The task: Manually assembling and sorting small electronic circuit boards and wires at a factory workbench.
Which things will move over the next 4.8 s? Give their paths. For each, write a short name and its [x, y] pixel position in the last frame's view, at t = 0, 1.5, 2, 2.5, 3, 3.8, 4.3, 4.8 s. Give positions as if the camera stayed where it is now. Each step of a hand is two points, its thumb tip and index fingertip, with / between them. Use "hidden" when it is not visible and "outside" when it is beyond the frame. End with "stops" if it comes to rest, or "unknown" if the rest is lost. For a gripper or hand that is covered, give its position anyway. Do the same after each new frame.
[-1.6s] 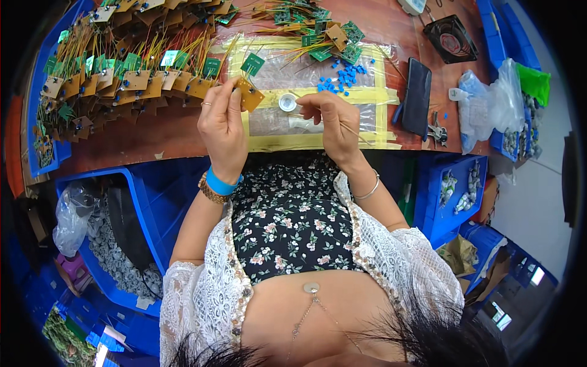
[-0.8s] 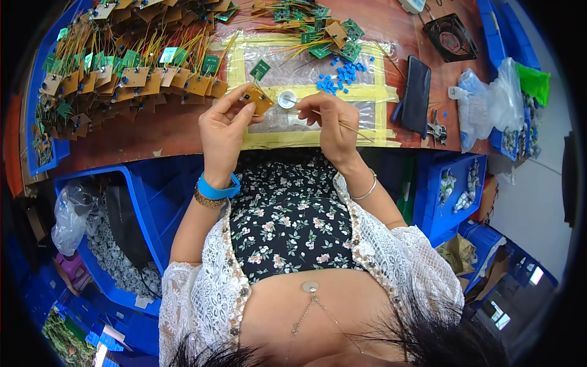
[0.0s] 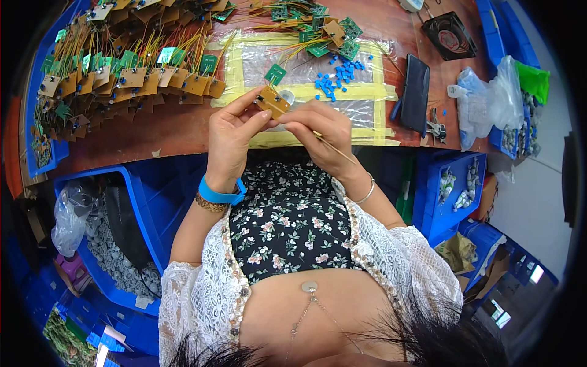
thin wooden stick: [319, 137] [308, 122] [308, 124] [311, 125] [301, 131] [345, 62] [311, 86] [329, 119]
brown circuit board wired to a green board: [272, 103] [282, 109] [281, 107] [283, 110] [273, 112] [123, 77] stops
brown circuit board wired to a green board: [334, 31] [334, 31] [334, 31] [334, 31] [334, 31] [334, 30] [268, 58] [231, 80]
left hand: [270, 112]/[268, 87] [279, 112]/[281, 92] [283, 112]/[286, 93] [283, 113]/[287, 94] [264, 103]/[273, 96] [140, 78]/[127, 65] [243, 68]/[249, 39] [225, 76]/[224, 61]
right hand: [296, 117]/[289, 115] [291, 107]/[290, 100] [293, 107]/[292, 99] [293, 107]/[292, 100] [285, 110]/[282, 104] [334, 41]/[349, 21] [292, 67]/[291, 44] [323, 95]/[301, 102]

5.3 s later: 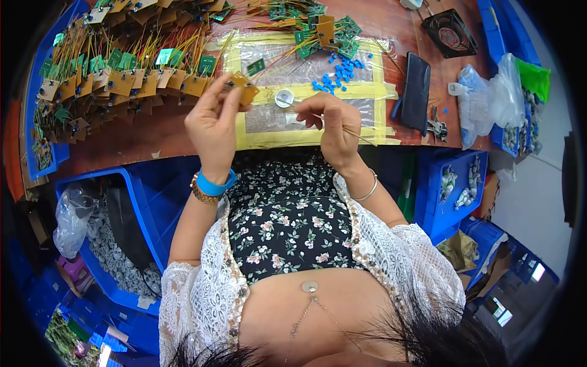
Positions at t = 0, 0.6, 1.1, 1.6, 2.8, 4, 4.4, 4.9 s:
thin wooden stick: [332, 124] [324, 123] [348, 101] [329, 92] [314, 114] [353, 83] [336, 59] [304, 95]
brown circuit board wired to a green board: [242, 89] [272, 98] [266, 94] [265, 94] [282, 107] [136, 76] [109, 74] [108, 75]
brown circuit board wired to a green board: [326, 29] [326, 29] [326, 29] [326, 29] [326, 29] [326, 29] [319, 34] [260, 69]
small blue button cap: hidden hidden hidden [320, 84] [280, 101] [124, 76] [102, 78] [101, 79]
left hand: [237, 91]/[233, 73] [270, 107]/[265, 83] [265, 104]/[256, 80] [265, 105]/[257, 81] [282, 114]/[283, 89] [123, 78]/[122, 63] [100, 80]/[93, 72] [242, 73]/[250, 38]
right hand: [323, 102]/[299, 108] [309, 100]/[286, 102] [342, 81]/[338, 76] [316, 85]/[320, 77] [293, 104]/[294, 97] [328, 63]/[333, 52] [323, 43]/[334, 27] [282, 78]/[281, 61]

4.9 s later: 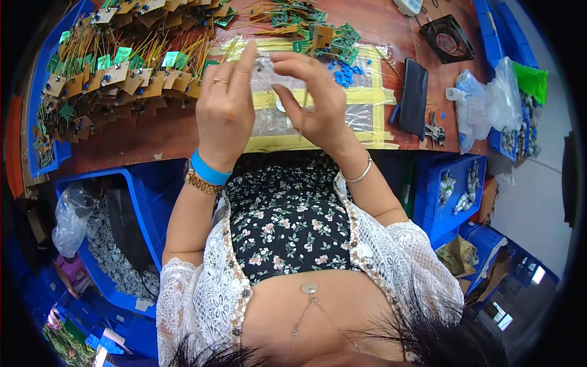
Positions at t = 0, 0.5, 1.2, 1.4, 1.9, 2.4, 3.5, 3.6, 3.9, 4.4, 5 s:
thin wooden stick: [305, 99] [329, 117] [327, 116] [333, 121] [318, 124] [350, 108] [317, 117] [317, 117] [313, 119] stops
brown circuit board wired to a green board: [263, 73] [230, 84] [247, 92] [257, 96] [272, 102] [269, 100] [284, 113] [284, 113] [284, 116] stops
left hand: [245, 77]/[254, 43] [223, 80]/[220, 64] [250, 102]/[240, 77] [257, 105]/[250, 82] [270, 112]/[265, 87] [269, 111]/[264, 84] [282, 120]/[287, 96] [282, 120]/[288, 97] [281, 121]/[287, 98] [280, 115]/[287, 99] [274, 109]/[286, 99]
right hand: [284, 82]/[283, 66] [323, 98]/[302, 108] [311, 94]/[300, 106] [331, 96]/[297, 109] [306, 105]/[283, 111] [343, 93]/[331, 90] [296, 109]/[296, 98] [296, 110]/[296, 98] [294, 112]/[291, 101] stops

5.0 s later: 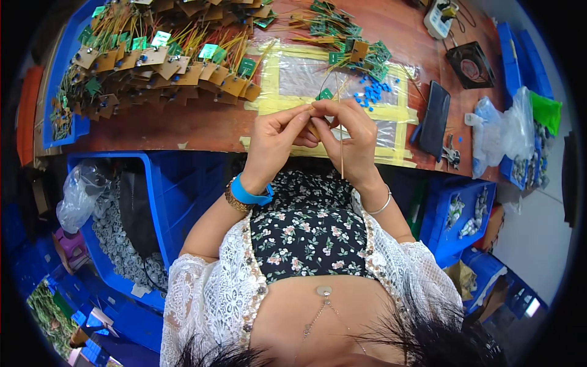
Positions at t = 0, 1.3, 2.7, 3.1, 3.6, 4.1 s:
thin wooden stick: [340, 127] [366, 76] [356, 131] [352, 128] [370, 141] [385, 116]
brown circuit board wired to a green board: [313, 125] [151, 56] stops
brown circuit board wired to a green board: [359, 51] [358, 55] [287, 95] [307, 106] stops
left hand: [305, 115]/[317, 106] [293, 105]/[295, 94] [281, 96]/[279, 80] [304, 112]/[303, 90] [306, 115]/[306, 92] [307, 115]/[307, 94]
right hand: [320, 119]/[320, 106] [359, 59]/[369, 41] [350, 110]/[328, 117] [359, 109]/[324, 113] [349, 122]/[335, 118] [379, 99]/[369, 89]

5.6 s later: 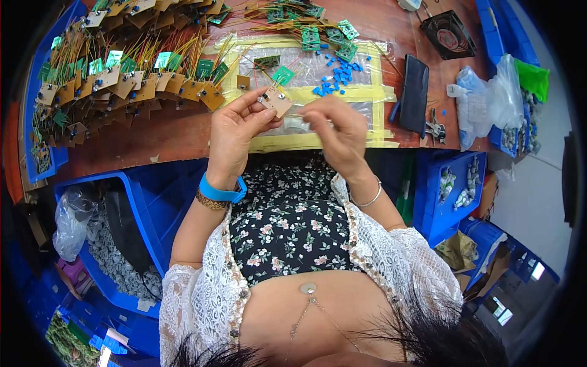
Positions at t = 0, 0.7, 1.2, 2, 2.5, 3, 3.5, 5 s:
thin wooden stick: [336, 127] [336, 79] [302, 114] [307, 111] [311, 76] [329, 66] [330, 96] [331, 121]
brown circuit board wired to a green board: [275, 102] [273, 102] [276, 104] [278, 110] [274, 108] [215, 95] stops
brown circuit board wired to a green board: [243, 83] [243, 83] [243, 83] [243, 83] [243, 83] [260, 37] [286, 76] [258, 106]
left hand: [273, 110]/[272, 89] [272, 111]/[268, 87] [274, 111]/[275, 89] [276, 114]/[278, 91] [263, 105]/[269, 94] [211, 98]/[209, 86] [221, 101]/[217, 87] [253, 101]/[253, 87]
right hand: [300, 118]/[294, 116] [324, 81]/[325, 75] [288, 111]/[283, 104] [287, 106]/[286, 98] [288, 68]/[288, 56] [313, 37]/[315, 29] [299, 85]/[302, 84] [340, 105]/[305, 108]

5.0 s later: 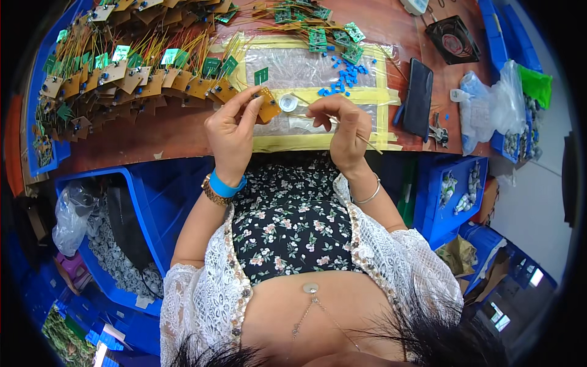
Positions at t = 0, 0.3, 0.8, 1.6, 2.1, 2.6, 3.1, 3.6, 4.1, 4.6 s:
thin wooden stick: [338, 123] [326, 124] [319, 132] [335, 102] [307, 118] [316, 116] [317, 118] [353, 103] [364, 67] [309, 89]
brown circuit board wired to a green board: [265, 106] [277, 103] [280, 103] [281, 103] [282, 104] [287, 106] [287, 108] [215, 85] [206, 89] [203, 92]
brown circuit board wired to a green board: hidden hidden hidden hidden hidden hidden hidden hidden [362, 47] [273, 74]
small blue button cap: hidden hidden hidden [322, 90] [305, 95] [287, 102] hidden hidden hidden [210, 94]
left hand: [260, 100]/[259, 87] [275, 109]/[273, 86] [278, 109]/[277, 86] [279, 110]/[278, 85] [287, 112]/[289, 90] [289, 115]/[290, 92] [286, 105]/[292, 93] [216, 84]/[221, 71] [212, 87]/[209, 71] [270, 69]/[270, 57]
right hand: [346, 107]/[311, 109] [338, 108]/[296, 111] [301, 118]/[294, 115] [320, 93]/[322, 86] [295, 105]/[292, 95] [297, 104]/[299, 97] [297, 106]/[299, 100] [334, 77]/[339, 66] [348, 54]/[361, 39] [283, 86]/[290, 71]

